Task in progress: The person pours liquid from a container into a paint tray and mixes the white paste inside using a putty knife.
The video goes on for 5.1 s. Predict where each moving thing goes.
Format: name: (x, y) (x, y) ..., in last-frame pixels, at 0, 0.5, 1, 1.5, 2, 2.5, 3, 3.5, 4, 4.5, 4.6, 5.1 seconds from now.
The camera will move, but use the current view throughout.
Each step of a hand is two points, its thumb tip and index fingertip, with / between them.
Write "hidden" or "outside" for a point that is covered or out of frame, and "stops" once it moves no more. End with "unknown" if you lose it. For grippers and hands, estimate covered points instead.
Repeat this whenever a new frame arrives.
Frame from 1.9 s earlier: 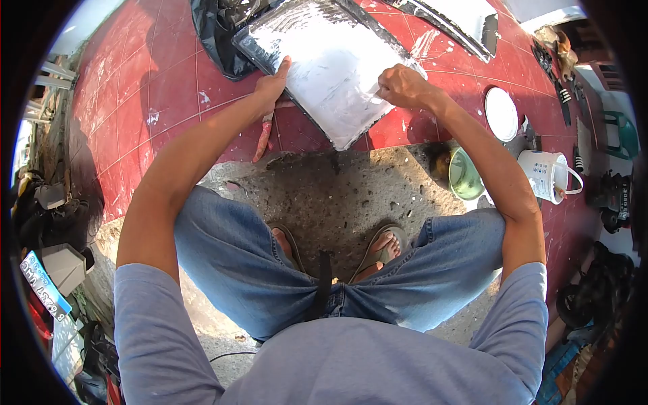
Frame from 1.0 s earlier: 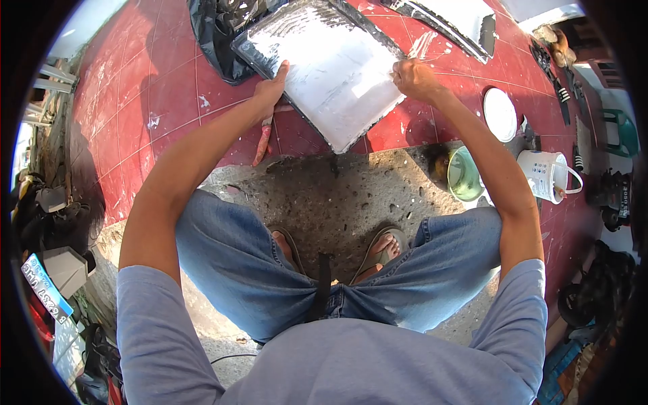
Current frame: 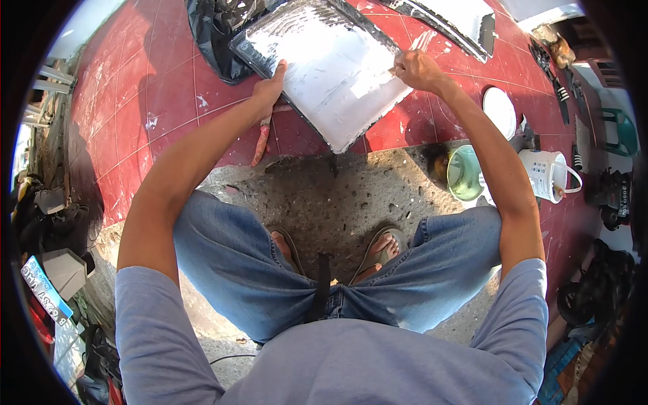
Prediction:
putty knife: (392, 70) (395, 73) (399, 78) (405, 71) (399, 73) (391, 79) (403, 75) (403, 69) (397, 74) (400, 80) (398, 70) (396, 81)
left hand: (286, 61)/(289, 83) (286, 64)/(293, 78) (286, 67)/(293, 78) (287, 90)/(298, 96) (287, 83)/(298, 95) (283, 83)/(295, 95) (283, 84)/(291, 100) (284, 82)/(292, 101) stops

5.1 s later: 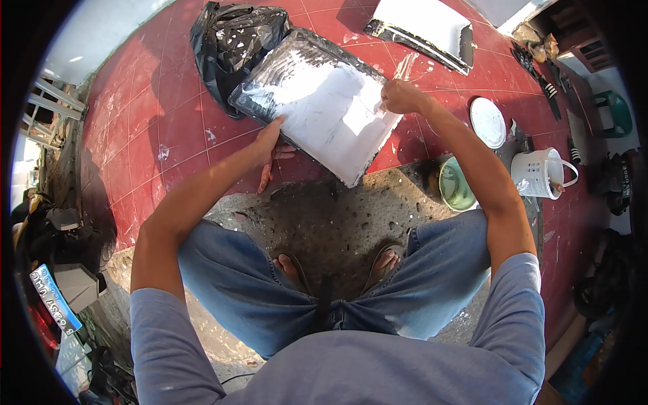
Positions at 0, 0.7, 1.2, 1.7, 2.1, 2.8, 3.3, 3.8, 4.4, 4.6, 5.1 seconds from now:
putty knife: (382, 105) (385, 94) (379, 104) (378, 114) (364, 120) (364, 129) (350, 136) (347, 157) (343, 161) (349, 151) (336, 145)
right hand: (386, 102)/(388, 100) (389, 90)/(390, 84) (384, 103)/(385, 98) (379, 112)/(384, 106) (373, 119)/(372, 114) (373, 127)/(373, 124) (360, 133)/(359, 129) (353, 151)/(355, 149) (344, 158)/(353, 156) (351, 150)/(355, 147) (345, 146)/(350, 146)

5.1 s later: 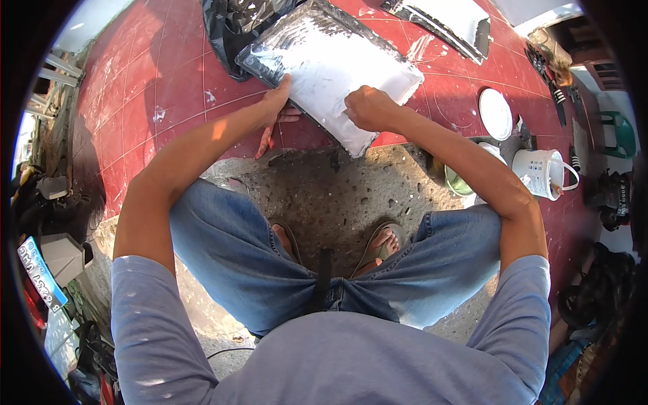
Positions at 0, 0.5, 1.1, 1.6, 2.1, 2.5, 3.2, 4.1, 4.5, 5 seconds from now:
putty knife: (346, 112) (343, 126) (347, 121) (367, 120) (359, 118) (361, 125) (363, 116) (387, 99) (385, 86) (398, 83)
right hand: (355, 114)/(360, 115) (347, 124)/(355, 124) (356, 117)/(359, 115) (375, 117)/(374, 114) (369, 117)/(369, 113) (364, 124)/(368, 121) (369, 115)/(371, 110) (390, 97)/(393, 93) (390, 87)/(397, 84) (400, 79)/(403, 76)

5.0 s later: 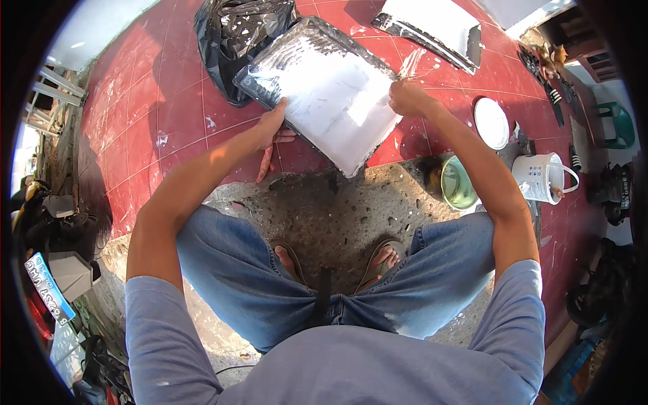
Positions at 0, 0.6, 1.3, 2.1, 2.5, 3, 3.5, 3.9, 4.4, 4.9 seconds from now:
black paint tray coated with white paste: (323, 93) (323, 90) (323, 90) (324, 90) (324, 91) (324, 91) (323, 90) (323, 87) (328, 84) (333, 78)
putty knife: (390, 102) (396, 96) (395, 95) (401, 90) (390, 98) (357, 132) (341, 141) (350, 145) (358, 130) (346, 139)
left hand: (287, 98)/(292, 114) (287, 94)/(293, 112) (287, 93)/(293, 112) (287, 94)/(293, 111) (287, 95)/(293, 111) (287, 95)/(293, 111) (289, 96)/(293, 112) (284, 93)/(290, 111) (289, 80)/(291, 105) (302, 93)/(290, 99)
right hand: (392, 99)/(395, 96) (399, 93)/(402, 90) (395, 91)/(404, 91) (403, 89)/(407, 87) (390, 94)/(397, 94) (362, 128)/(366, 126) (355, 143)/(353, 144) (361, 142)/(363, 138) (369, 131)/(367, 128) (357, 151)/(357, 148)

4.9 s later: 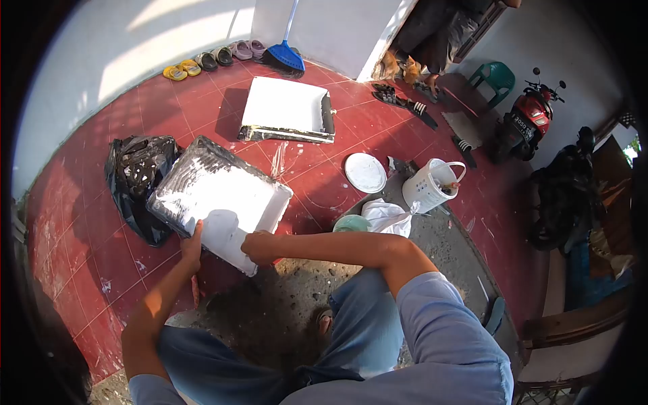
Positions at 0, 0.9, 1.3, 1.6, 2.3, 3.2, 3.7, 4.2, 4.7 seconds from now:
putty knife: (244, 250) (252, 233) (249, 234) (253, 232) (255, 228) (252, 236) (256, 231) stops
right hand: (256, 256)/(256, 253) (262, 241)/(262, 237) (259, 239)/(259, 235) (262, 238)/(262, 235) (261, 233)/(262, 230) (255, 240)/(259, 235) (260, 233)/(262, 222) stops

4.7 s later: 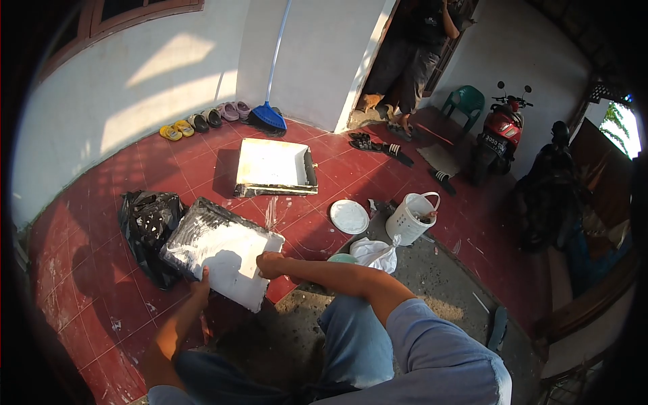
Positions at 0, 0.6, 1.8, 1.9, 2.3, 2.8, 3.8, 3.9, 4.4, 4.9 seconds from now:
putty knife: (259, 272) (259, 273) (255, 273) (252, 273) (256, 272) (254, 280) (256, 275) (256, 261) (251, 277) (243, 291)
right hand: (262, 274)/(265, 265) (263, 273)/(263, 266) (257, 272)/(261, 266) (255, 274)/(258, 269) (261, 272)/(260, 268) (258, 278)/(260, 276) (262, 267)/(267, 265) (263, 262)/(266, 259) (255, 275)/(259, 273) (247, 292)/(250, 290)

